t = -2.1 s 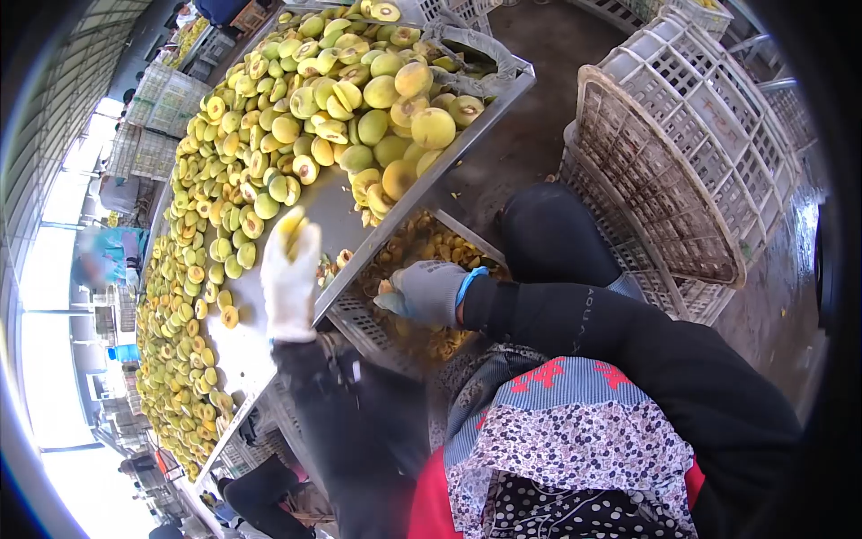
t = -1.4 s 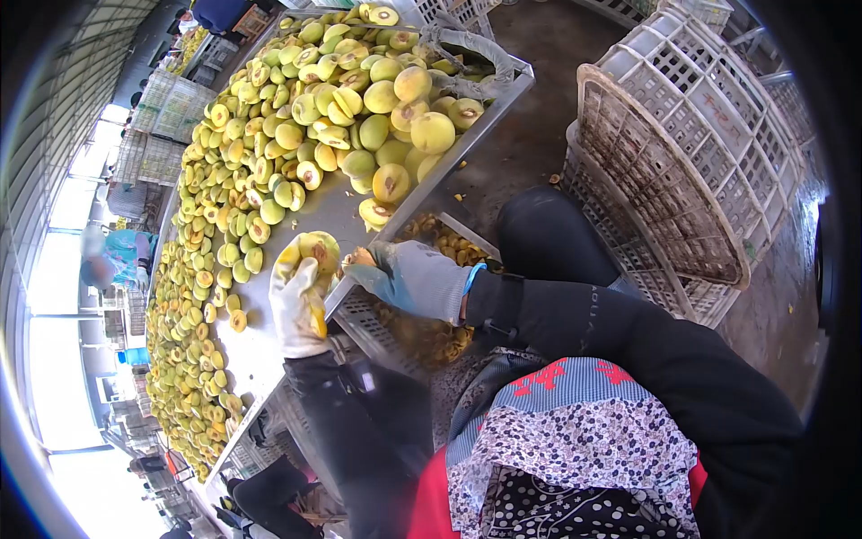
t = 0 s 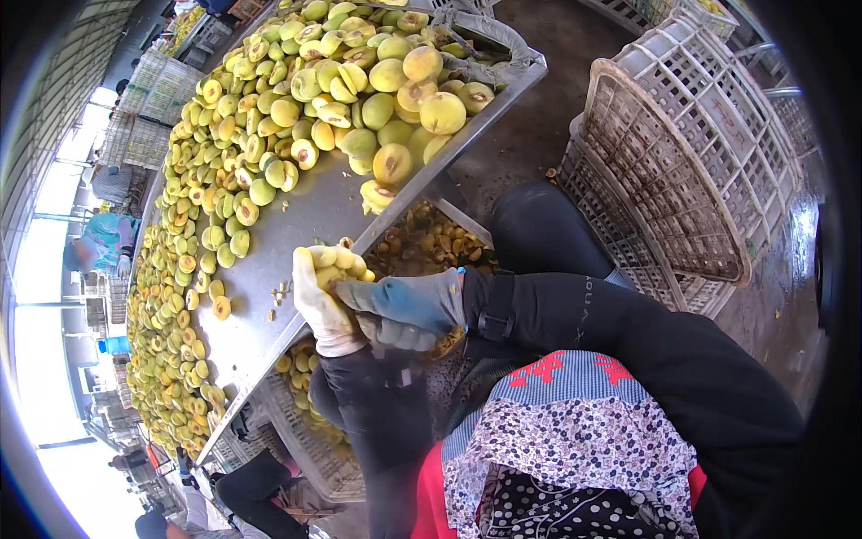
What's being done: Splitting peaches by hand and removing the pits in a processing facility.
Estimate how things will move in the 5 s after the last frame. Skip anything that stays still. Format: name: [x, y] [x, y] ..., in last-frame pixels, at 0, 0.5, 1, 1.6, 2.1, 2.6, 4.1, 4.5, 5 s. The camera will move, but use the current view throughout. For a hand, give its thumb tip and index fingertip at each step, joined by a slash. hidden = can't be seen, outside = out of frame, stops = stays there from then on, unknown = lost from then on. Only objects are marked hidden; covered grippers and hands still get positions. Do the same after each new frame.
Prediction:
pitting knife: [337, 287] [336, 319] [344, 296] [396, 117] [394, 127] [371, 141] [431, 62] [421, 60] [381, 136]
yellow-green peach half: [334, 279] [316, 290] [231, 376] hidden hidden hidden hidden hidden hidden
heap of peach halves: [299, 92] [299, 92] [299, 92] [299, 92] [299, 92] [299, 92] [353, 60] [335, 102] [310, 196]
left hand: [297, 251]/[327, 256] [281, 263]/[302, 269] [238, 360]/[239, 358] [372, 196]/[374, 197] [352, 258]/[361, 231] [204, 314]/[200, 314] outside/[306, 6] [310, 52]/[302, 57] [289, 174]/[281, 179]
right hand: [339, 291]/[366, 329] [342, 322]/[369, 348] [343, 303]/[349, 319] [391, 131]/[384, 166] [381, 148]/[372, 164] [359, 159]/[372, 183] [403, 75]/[401, 75] [389, 76]/[387, 84] [354, 157]/[363, 169]

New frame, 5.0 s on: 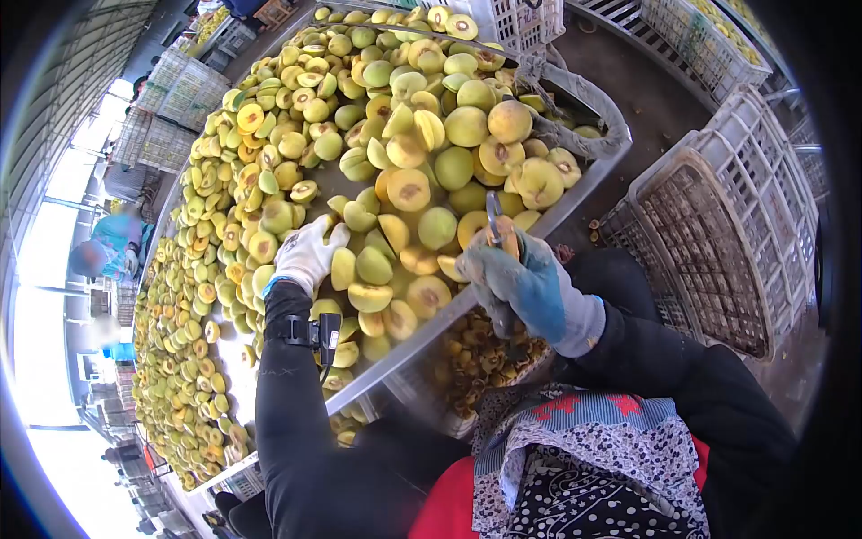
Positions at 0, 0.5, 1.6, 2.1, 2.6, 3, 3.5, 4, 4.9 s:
pitting knife: [498, 232] [451, 306] [391, 340] [388, 358] [400, 367] [393, 371] [405, 364] hidden hidden
yellow-green peach half: hidden [260, 371] [356, 346] [369, 370] [385, 372] [385, 376] [402, 363] [403, 355] [417, 371]
heap of peach halves: [370, 256] [312, 287] stops
left hand: [344, 226]/[331, 226] [283, 369]/[262, 351] [344, 345]/[341, 311] [360, 360]/[340, 331] [352, 362]/[360, 326] [341, 357]/[380, 338] [353, 345]/[395, 331] [357, 336]/[401, 327] [386, 340]/[428, 350]
right hand: [468, 255]/[472, 266] [430, 313]/[439, 333] [387, 373]/[387, 350] [388, 379]/[403, 365] [396, 384]/[390, 382] [398, 381]/[397, 395] [402, 376]/[402, 391] [402, 368]/[425, 406] [411, 391]/[432, 427]

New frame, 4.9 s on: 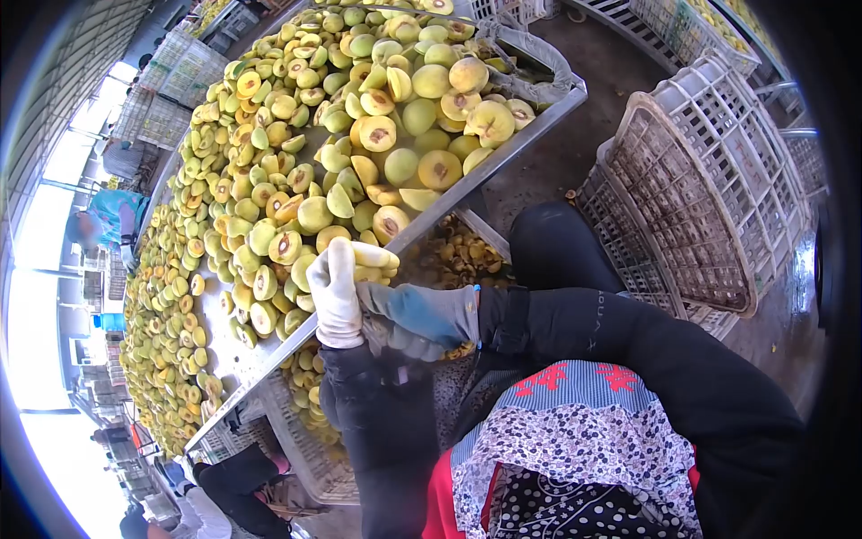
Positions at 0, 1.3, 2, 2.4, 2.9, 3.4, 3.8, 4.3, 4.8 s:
pitting knife: hidden hidden [350, 266] [352, 275] [357, 282] [348, 298] [369, 331] [380, 285] [356, 275]
yellow-green peach half: hidden hidden [334, 272] [333, 278] [339, 277] [345, 292] [316, 315] hidden hidden
left hand: [337, 237]/[380, 259] [276, 239]/[258, 251] [346, 252]/[333, 247] [341, 263]/[327, 258] [313, 265]/[322, 254] [307, 260]/[339, 269] [276, 302]/[297, 298] [307, 280]/[280, 263] [331, 262]/[316, 246]
right hand: [359, 294]/[380, 338] [368, 287]/[365, 317] [346, 279]/[358, 286] [347, 284]/[348, 293] [354, 295]/[353, 314] [358, 307]/[378, 341] [372, 341]/[394, 339] [387, 296]/[401, 291] [352, 289]/[364, 298]

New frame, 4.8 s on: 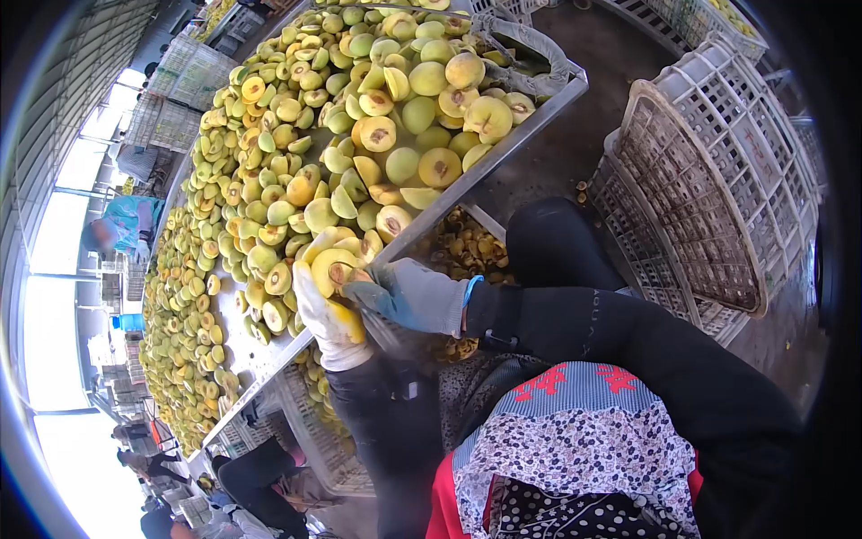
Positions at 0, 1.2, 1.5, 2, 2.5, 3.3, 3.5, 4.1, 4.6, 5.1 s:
pitting knife: [356, 276] [341, 345] [350, 292] [355, 316] [387, 313] [351, 286] [357, 261] [354, 276] [363, 287] [345, 305]
yellow-green peach half: [334, 271] [333, 294] [337, 284] [353, 299] hidden hidden hidden hidden hidden hidden
yellow-green peach half: hidden hidden hidden hidden hidden [295, 278] [335, 258] [331, 277] [335, 280] [336, 284]
left hand: [331, 264]/[317, 249] [290, 275]/[318, 266] [301, 270]/[325, 252] [301, 277]/[340, 274] [249, 329]/[242, 331] [290, 284]/[273, 265] [347, 265]/[310, 249] [347, 265]/[300, 261] [308, 276]/[312, 259] [301, 271]/[327, 260]
right hand: [351, 290]/[366, 297] [359, 318]/[395, 356] [356, 298]/[389, 338] [367, 322]/[405, 361] [382, 329]/[399, 315] [352, 305]/[360, 300] [352, 278]/[372, 279] [351, 288]/[365, 291] [361, 296]/[359, 309] [343, 301]/[375, 346]

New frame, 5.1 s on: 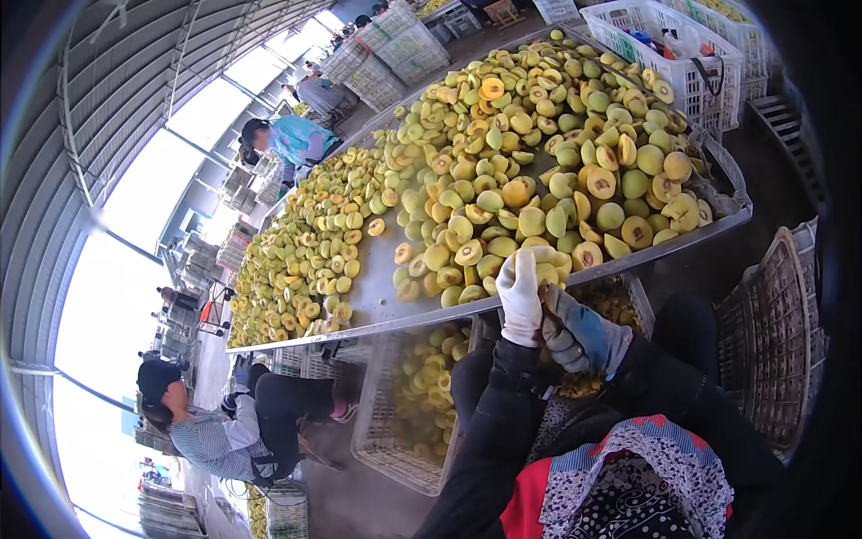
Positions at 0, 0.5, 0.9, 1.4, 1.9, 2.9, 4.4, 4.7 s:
pitting knife: [550, 294] [548, 304] [547, 312] [546, 321] [565, 313] [579, 281] [547, 299] [547, 310]
yellow-green peach half: [545, 276] [558, 295] [558, 296] [519, 287] hidden hidden hidden hidden
yellow-green peach half: hidden hidden hidden hidden hidden [516, 261] [551, 292] [551, 299]
left hand: [527, 251]/[547, 255] [549, 257]/[565, 281] [551, 260]/[568, 286] [503, 263]/[502, 256] [434, 279]/[424, 275] [540, 257]/[529, 244] [532, 267]/[548, 259] [536, 263]/[560, 272]
right hand: [549, 291]/[554, 336] [558, 306]/[569, 350] [554, 309]/[558, 350] [542, 324]/[539, 342] [560, 308]/[557, 347] [578, 279]/[577, 322] [549, 306]/[536, 326] [548, 319]/[540, 345]

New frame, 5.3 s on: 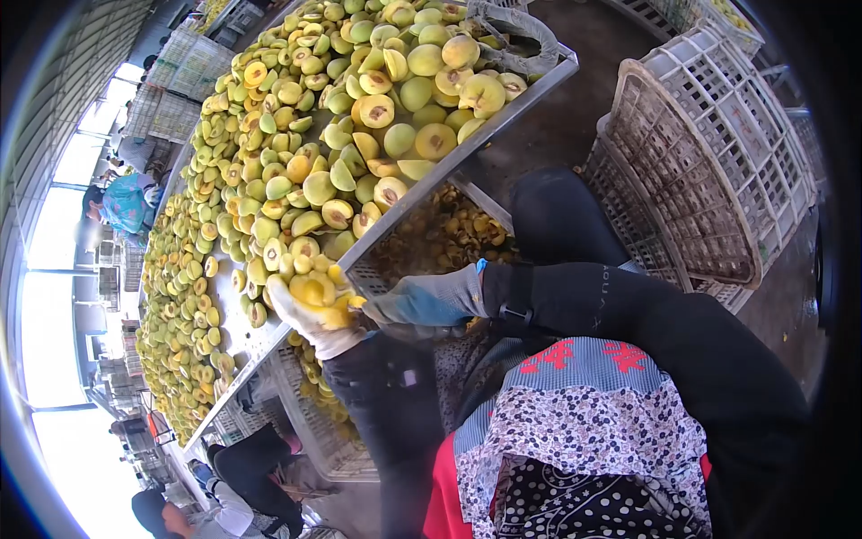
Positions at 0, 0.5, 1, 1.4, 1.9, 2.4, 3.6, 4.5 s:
pitting knife: [358, 302] [382, 251] [387, 248] [365, 225] [363, 238] [359, 243] [369, 254] [358, 261]
orange-yellow peach half: hidden hidden hidden [337, 229] [339, 232] [344, 241] [344, 253] [363, 254]
left hand: [266, 281]/[287, 262] [264, 280]/[261, 278] [322, 225]/[304, 210] [316, 219]/[323, 210] [360, 228]/[330, 211] [308, 240]/[318, 213] [324, 244]/[316, 226] [330, 228]/[361, 224]
right hand: [370, 309]/[399, 337] [386, 265]/[406, 258] [384, 257]/[399, 249] [360, 241]/[378, 245] [360, 250]/[373, 257] [360, 253]/[351, 276] [364, 269]/[371, 261] [366, 261]/[394, 304]

